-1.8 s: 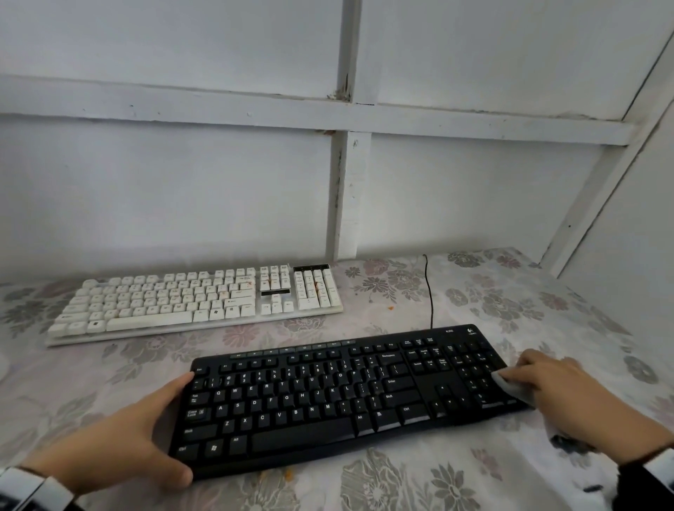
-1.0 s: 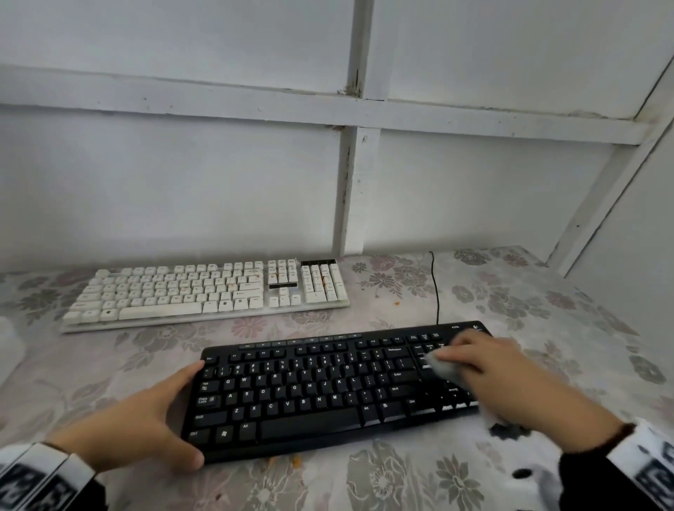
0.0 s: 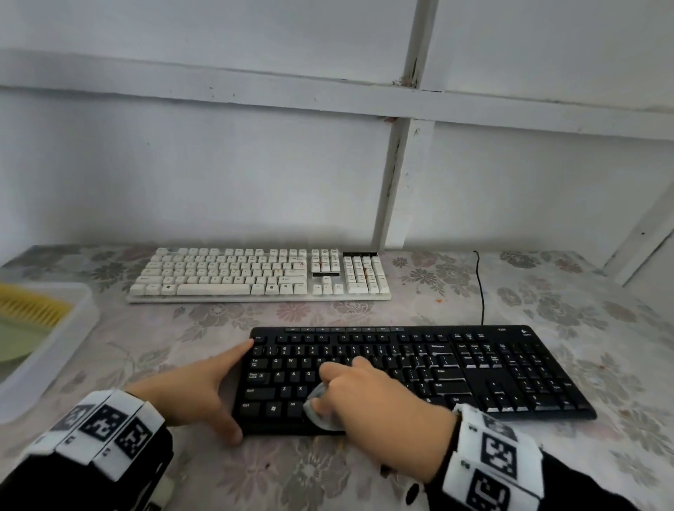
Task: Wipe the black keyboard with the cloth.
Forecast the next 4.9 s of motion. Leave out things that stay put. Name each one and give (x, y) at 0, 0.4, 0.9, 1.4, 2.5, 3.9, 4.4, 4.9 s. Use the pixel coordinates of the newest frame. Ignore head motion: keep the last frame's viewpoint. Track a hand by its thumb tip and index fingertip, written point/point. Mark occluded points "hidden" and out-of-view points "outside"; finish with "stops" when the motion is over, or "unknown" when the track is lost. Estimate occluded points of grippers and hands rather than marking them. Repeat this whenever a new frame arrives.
grey cloth: (320, 409) (251, 419) (252, 423) (350, 411) (308, 429) (438, 404) (451, 418) (419, 411)
right hand: (342, 402)/(324, 411) (266, 409)/(243, 420) (270, 417)/(248, 429) (371, 400)/(348, 421) (340, 411)/(305, 432) (454, 405)/(440, 414) (455, 419)/(433, 422) (423, 413)/(403, 399)

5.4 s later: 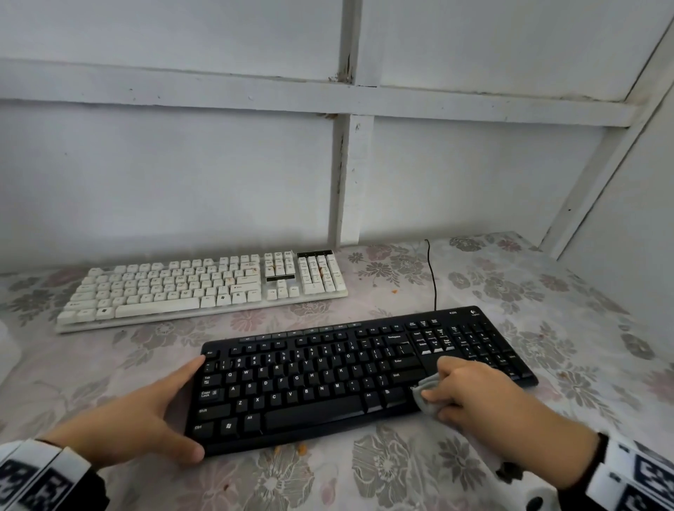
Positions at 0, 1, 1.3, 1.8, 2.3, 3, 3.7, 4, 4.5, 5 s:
grey cloth: (429, 397) (456, 392) (497, 384) (470, 388) (487, 388) (529, 346) (548, 385) (496, 393) (489, 379) (430, 355)
left hand: (192, 477)/(213, 357) (189, 481)/(212, 359) (189, 476)/(208, 357) (186, 480)/(209, 358) (186, 482)/(208, 359) (187, 480)/(209, 359) (187, 486)/(214, 360) (194, 484)/(218, 360) (214, 476)/(211, 359) (184, 427)/(188, 355)
right hand: (427, 402)/(421, 402) (455, 393)/(438, 389) (495, 383)/(492, 393) (470, 396)/(455, 392) (473, 380)/(459, 380) (516, 334)/(503, 326) (541, 379)/(532, 369) (494, 394)/(473, 398) (467, 361)/(439, 356) (396, 329)/(379, 320)

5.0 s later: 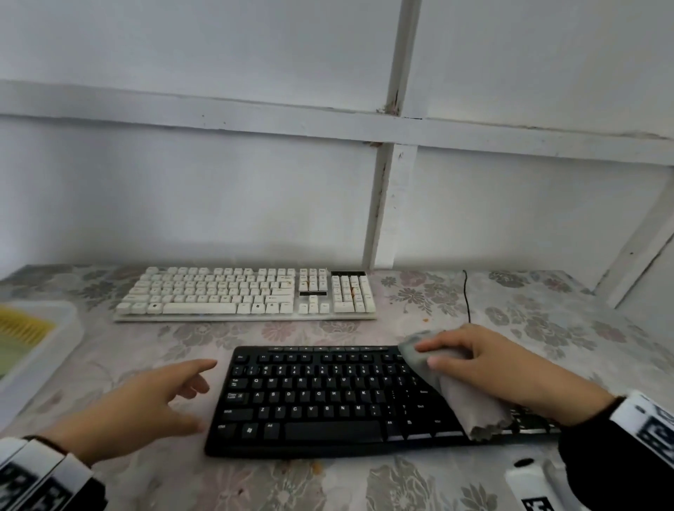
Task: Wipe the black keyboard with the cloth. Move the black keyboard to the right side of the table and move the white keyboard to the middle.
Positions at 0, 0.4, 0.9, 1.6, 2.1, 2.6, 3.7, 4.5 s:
grey cloth: (458, 390) (296, 371) (88, 361) outside outside (12, 363) (12, 363) hidden
green brush with yellow bristles: (15, 339) (15, 339) (15, 339) outside outside outside outside outside
left hand: (209, 424)/(221, 356) (49, 398)/(111, 337) outside outside outside outside (199, 387)/(213, 335) (243, 480)/(263, 378)
right hand: (423, 357)/(406, 345) (279, 338)/(263, 328) (82, 329)/(79, 315) outside outside/(26, 338) outside/(33, 357) (471, 385)/(486, 363) (519, 447)/(511, 387)

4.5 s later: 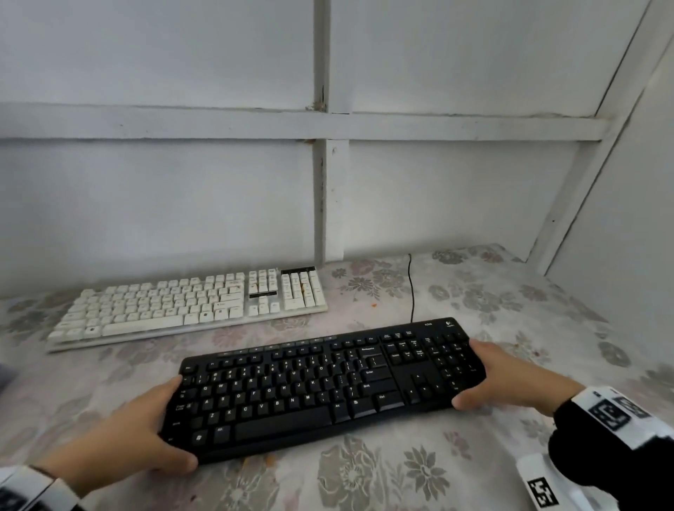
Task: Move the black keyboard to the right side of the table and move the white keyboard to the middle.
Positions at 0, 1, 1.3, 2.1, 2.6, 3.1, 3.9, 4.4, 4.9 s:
black keyboard: (329, 385) (437, 323) (438, 293) (421, 283) (421, 282) (432, 276) stops
white keyboard: (194, 306) (194, 306) (194, 306) (194, 306) (194, 306) (194, 306) (203, 303) (205, 310) (210, 339)
left hand: (190, 485)/(209, 385) (375, 372)/(333, 310) (392, 324)/(346, 282) (364, 309)/(337, 272) (365, 300)/(339, 269) (318, 304)/(302, 271) (102, 352)/(99, 316) (98, 351)/(87, 316) (86, 398)/(79, 357)
right hand: (454, 407)/(448, 355) (558, 337)/(540, 307) (543, 305)/(529, 283) (517, 288)/(506, 272) (514, 285)/(509, 273) (418, 280)/(419, 250) (290, 322)/(300, 299) unknown

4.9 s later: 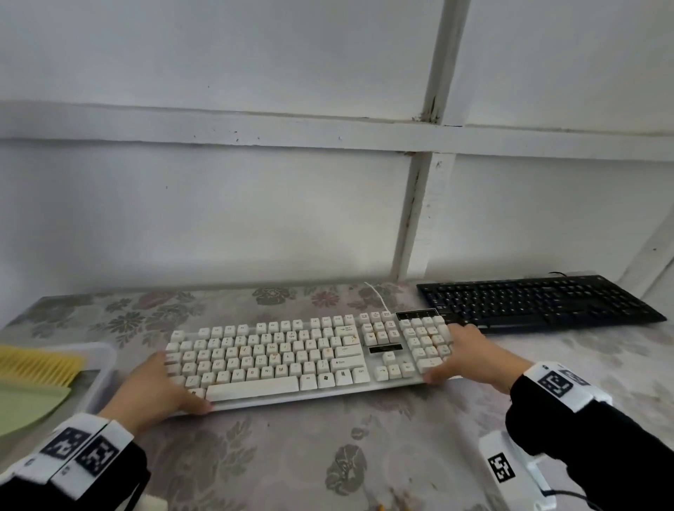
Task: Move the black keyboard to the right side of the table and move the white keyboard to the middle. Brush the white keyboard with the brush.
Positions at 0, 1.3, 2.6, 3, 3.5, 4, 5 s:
white keyboard: (311, 358) (376, 421) (405, 424) (405, 424) (405, 424) (384, 431) (371, 418)
green brush with yellow bristles: (26, 388) (26, 388) outside outside (265, 295) (553, 350) (536, 360)
left hand: (205, 416)/(190, 369) outside/(242, 431) outside outside outside/(75, 378) outside/(240, 418) outside/(235, 429)
right hand: (423, 386)/(430, 349) (531, 474)/(534, 410) outside outside (273, 295)/(278, 280) (597, 345)/(627, 342) (572, 358)/(580, 358)

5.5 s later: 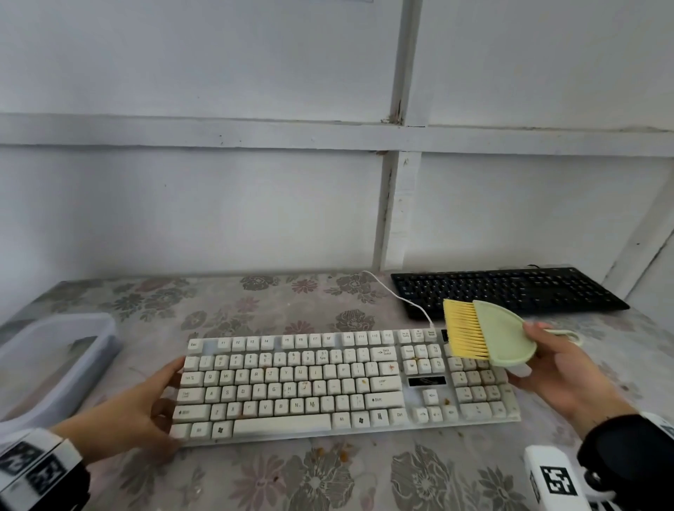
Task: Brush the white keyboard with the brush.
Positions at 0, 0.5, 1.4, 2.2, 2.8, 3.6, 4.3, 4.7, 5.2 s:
green brush with yellow bristles: (493, 333) (494, 335) (564, 305) (548, 391) (543, 391) (564, 378) (537, 368) (527, 397) (522, 384)
left hand: (176, 457)/(206, 360) (209, 445)/(202, 342) (211, 442)/(208, 338) (214, 437)/(207, 337) (207, 449)/(200, 335) (206, 449)/(210, 334) (206, 448)/(209, 337) (206, 446)/(209, 338) (203, 450)/(205, 335)
right hand: (516, 329)/(526, 330) (519, 332)/(528, 333) (597, 296)/(613, 270) (571, 382)/(554, 345) (568, 385)/(548, 351) (579, 359)/(566, 325) (551, 353)/(529, 319) (541, 388)/(517, 349) (542, 384)/(520, 349)

